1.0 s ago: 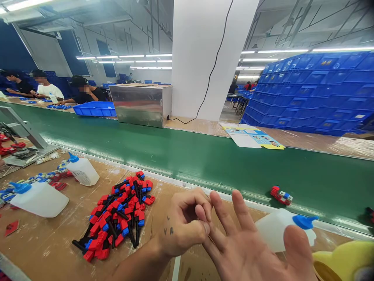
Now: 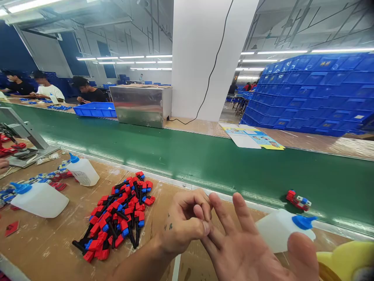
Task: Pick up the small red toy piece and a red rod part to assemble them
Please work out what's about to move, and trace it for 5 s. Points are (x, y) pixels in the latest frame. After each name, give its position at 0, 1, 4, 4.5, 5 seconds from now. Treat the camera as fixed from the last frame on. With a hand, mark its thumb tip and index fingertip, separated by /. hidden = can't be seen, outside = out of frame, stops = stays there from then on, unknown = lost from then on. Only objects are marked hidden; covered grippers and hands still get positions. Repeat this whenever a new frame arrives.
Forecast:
left hand: (211, 230)/(203, 224) (211, 209)/(215, 196) (204, 183)/(231, 191) unknown

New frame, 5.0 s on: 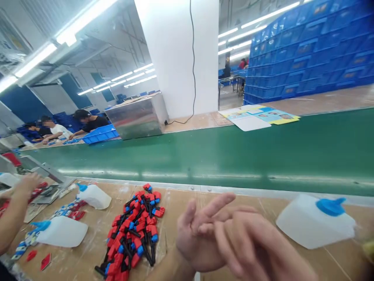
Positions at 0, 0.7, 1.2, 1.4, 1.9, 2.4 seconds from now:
left hand: (197, 196)/(233, 196) (201, 210)/(233, 200) (201, 209)/(233, 201) (202, 210)/(236, 202) (206, 210)/(227, 192) (199, 197)/(223, 188)
right hand: (251, 208)/(260, 265) (273, 220)/(281, 257) (259, 198)/(275, 251) (258, 194)/(275, 243) (264, 195)/(272, 239) (259, 196)/(265, 238)

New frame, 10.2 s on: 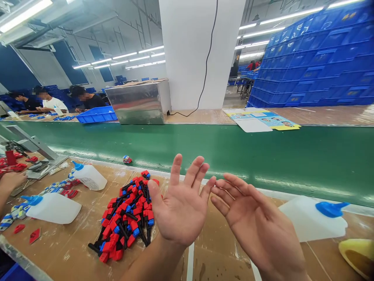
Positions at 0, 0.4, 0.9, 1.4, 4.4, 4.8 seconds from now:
small red toy piece with blue and white details: (127, 160) (127, 160) (127, 160) (127, 160) (127, 160) (149, 175)
left hand: (150, 177)/(179, 156) (152, 179)/(182, 161) (196, 194)/(196, 172) (212, 211)/(212, 197) (95, 266)/(99, 256) (90, 271)/(98, 255)
right hand: (247, 182)/(228, 177) (256, 177)/(229, 173) (245, 178)/(231, 176) (278, 181)/(219, 174) unknown

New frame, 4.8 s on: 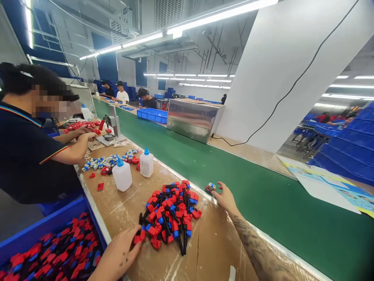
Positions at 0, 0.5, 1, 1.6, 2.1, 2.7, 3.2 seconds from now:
small red toy piece with blue and white details: (211, 188) (257, 232) outside outside outside outside outside
red and blue part with black rod: (140, 233) (130, 221) (153, 209) outside outside outside outside
left hand: (137, 240)/(141, 231) (133, 225)/(131, 219) (159, 218)/(152, 209) outside outside outside outside
right hand: (213, 192)/(215, 185) (239, 230)/(238, 215) outside outside outside outside outside

